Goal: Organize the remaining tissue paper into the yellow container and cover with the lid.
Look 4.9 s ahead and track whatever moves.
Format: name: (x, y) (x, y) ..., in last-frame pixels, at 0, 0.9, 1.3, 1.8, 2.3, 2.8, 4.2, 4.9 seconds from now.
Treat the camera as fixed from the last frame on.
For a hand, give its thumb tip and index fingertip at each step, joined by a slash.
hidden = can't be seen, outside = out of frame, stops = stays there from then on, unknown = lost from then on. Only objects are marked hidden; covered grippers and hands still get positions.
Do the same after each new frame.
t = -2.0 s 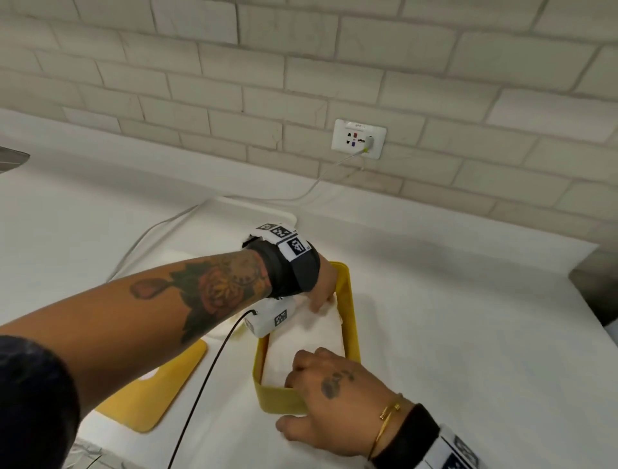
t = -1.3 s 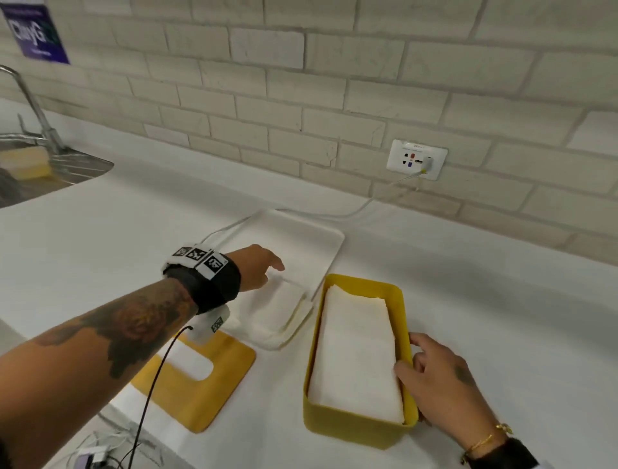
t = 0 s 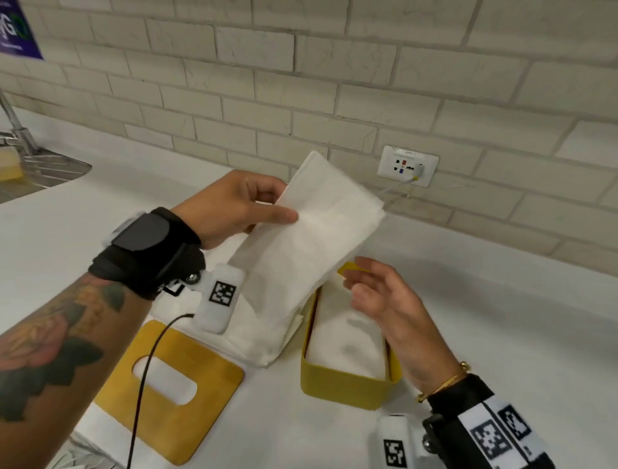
stack of white tissues: (304, 237) (359, 307) (364, 305) (343, 265) (338, 284) (354, 306) (337, 338) (337, 338)
left hand: (301, 227)/(297, 215) (336, 268)/(343, 269) (344, 266)/(340, 252) (318, 264)/(302, 204) (323, 277)/(309, 240) (336, 330)/(342, 288) (253, 304)/(273, 290) (255, 299)/(255, 295)
right hand: (353, 295)/(352, 260) (351, 293)/(356, 273) (367, 285)/(382, 262) (338, 267)/(350, 239) (344, 260)/(338, 251) (371, 292)/(378, 269) (353, 387)/(332, 361) (336, 380)/(336, 374)

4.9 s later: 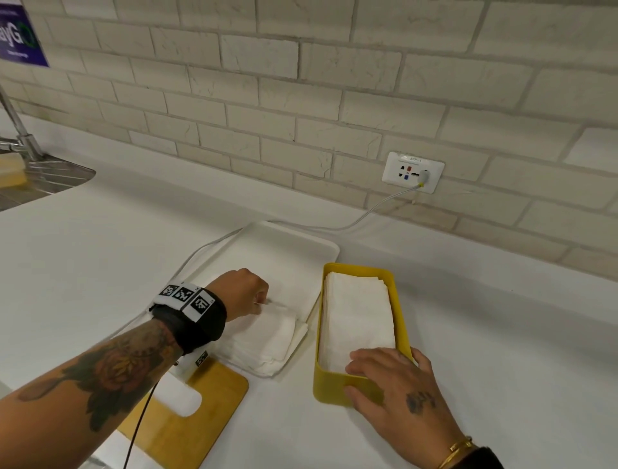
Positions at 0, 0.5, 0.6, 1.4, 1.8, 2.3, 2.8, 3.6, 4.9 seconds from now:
stack of white tissues: (259, 331) (296, 249) (322, 242) (336, 261) (335, 235) (337, 254) (347, 251) (363, 317) (363, 312)
left hand: (259, 307)/(259, 303) (281, 242)/(282, 232) (297, 238)/(300, 227) (311, 248)/(325, 235) (324, 248)/(310, 176) (315, 285)/(305, 237) (327, 282)/(317, 229) (339, 333)/(338, 321) (327, 257)/(344, 258)
right hand: (343, 393)/(343, 385) (322, 353)/(349, 281) (325, 321)/(344, 265) (329, 277)/(332, 256) (341, 247)/(348, 203) (342, 260)/(360, 226) (345, 268)/(359, 233) (383, 300)/(397, 268) (348, 420)/(338, 398)

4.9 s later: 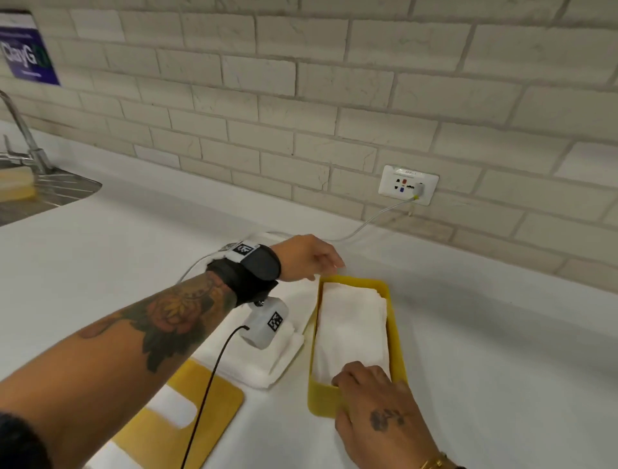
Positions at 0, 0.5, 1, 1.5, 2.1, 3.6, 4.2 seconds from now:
stack of white tissues: (253, 353) (253, 353) (253, 348) (251, 313) (341, 351) (364, 375) (367, 373)
left hand: (321, 269)/(338, 270) (244, 341)/(274, 312) (245, 340)/(271, 315) (254, 307)/(261, 294) (340, 337)/(327, 315) (339, 383)/(335, 342) (340, 382)/(341, 344)
right hand: (339, 433)/(331, 411) (339, 454)/(331, 417) (332, 451)/(329, 416) (340, 375)/(328, 358) (335, 352)/(337, 326) (359, 376)/(377, 345) (364, 373)/(373, 351)

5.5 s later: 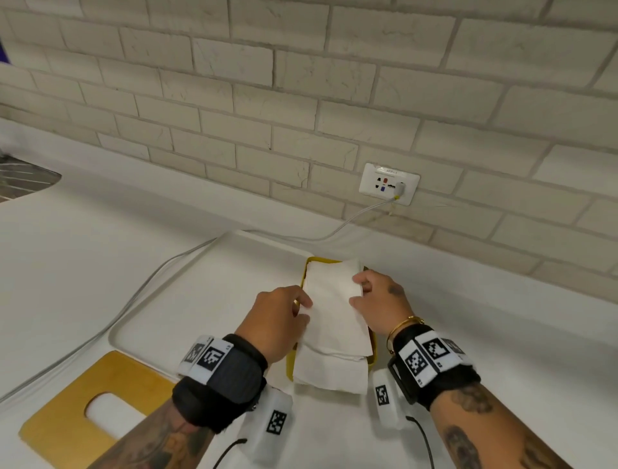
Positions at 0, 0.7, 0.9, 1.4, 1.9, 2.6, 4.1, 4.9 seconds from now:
yellow rectangular container: (332, 321) (332, 321) (332, 321) (332, 321) (332, 321) (332, 321) (410, 392) outside
single white tissue sheet: (330, 374) (333, 371) (334, 370) (335, 366) (390, 365) (372, 299) (390, 359) (411, 363)
left hand: (304, 310)/(311, 304) (339, 364)/(343, 335) (340, 357)/(340, 339) (342, 353)/(341, 337) (334, 355)/(344, 338) (347, 275)/(360, 263) (319, 328)/(329, 330) (417, 406)/(402, 395)
right hand: (354, 296)/(355, 278) (342, 374)/(339, 399) (343, 379)/(336, 394) (346, 379)/(336, 389) (430, 369)/(412, 370) (369, 334)/(397, 292) (457, 406)/(439, 416) (418, 398)/(416, 413)

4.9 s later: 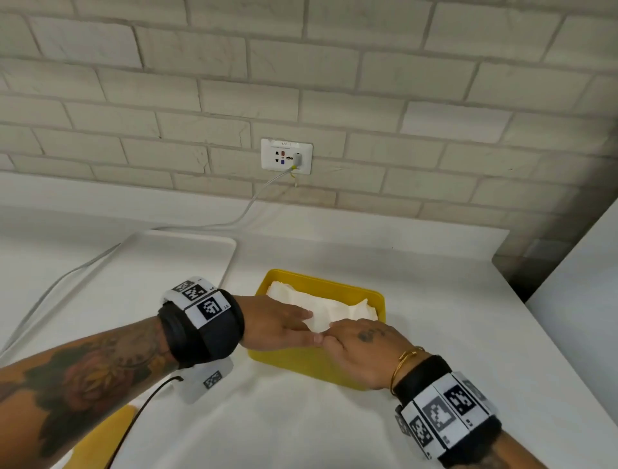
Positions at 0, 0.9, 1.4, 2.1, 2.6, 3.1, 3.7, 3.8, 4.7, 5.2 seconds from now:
yellow slotted lid: (97, 445) (97, 445) (97, 445) (97, 445) (97, 445) (97, 445) (97, 445) (97, 445) (97, 445) outside
single white tissue sheet: (321, 309) (316, 343) (316, 344) (311, 344) (311, 333) (311, 332) (306, 335) stops
left hand: (322, 340)/(317, 339) (294, 343)/(312, 323) (304, 341)/(306, 341) (268, 320)/(294, 311) (285, 342)/(297, 352) (295, 349)/(302, 354) (296, 335)/(313, 318) (294, 341)/(311, 318) (138, 343)/(149, 331) outside
right hand: (325, 335)/(331, 349) (342, 348)/(339, 331) (331, 359)/(331, 348) (348, 332)/(339, 328) (318, 344)/(305, 354) (323, 344)/(303, 355) (336, 352)/(331, 321) (335, 358)/(331, 326) (212, 384)/(210, 374) outside/(82, 422)

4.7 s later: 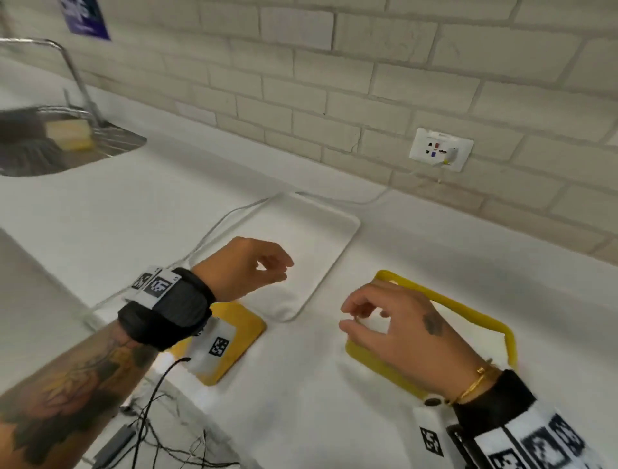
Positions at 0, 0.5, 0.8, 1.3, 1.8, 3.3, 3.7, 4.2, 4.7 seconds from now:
yellow slotted lid: (220, 337) (188, 328) (184, 325) (202, 335) (410, 305) (433, 330) (432, 332) stops
single white tissue sheet: (464, 334) (464, 334) (464, 334) (464, 334) (464, 334) (464, 334) (464, 334) (464, 334) (448, 336)
left hand: (283, 276)/(292, 270) (175, 349)/(153, 335) (176, 351)/(154, 341) (147, 333)/(140, 325) (334, 273)/(334, 265) (377, 353)/(400, 276) (380, 362)/(400, 284) (384, 371)/(398, 284) (421, 331)/(426, 321)
right hand: (341, 328)/(341, 319) (188, 377)/(229, 318) (183, 386)/(223, 319) (214, 410)/(236, 326) (439, 402)/(443, 274) (477, 404)/(459, 294) (481, 404)/(465, 310) (436, 340)/(444, 340) (445, 332)/(446, 331)

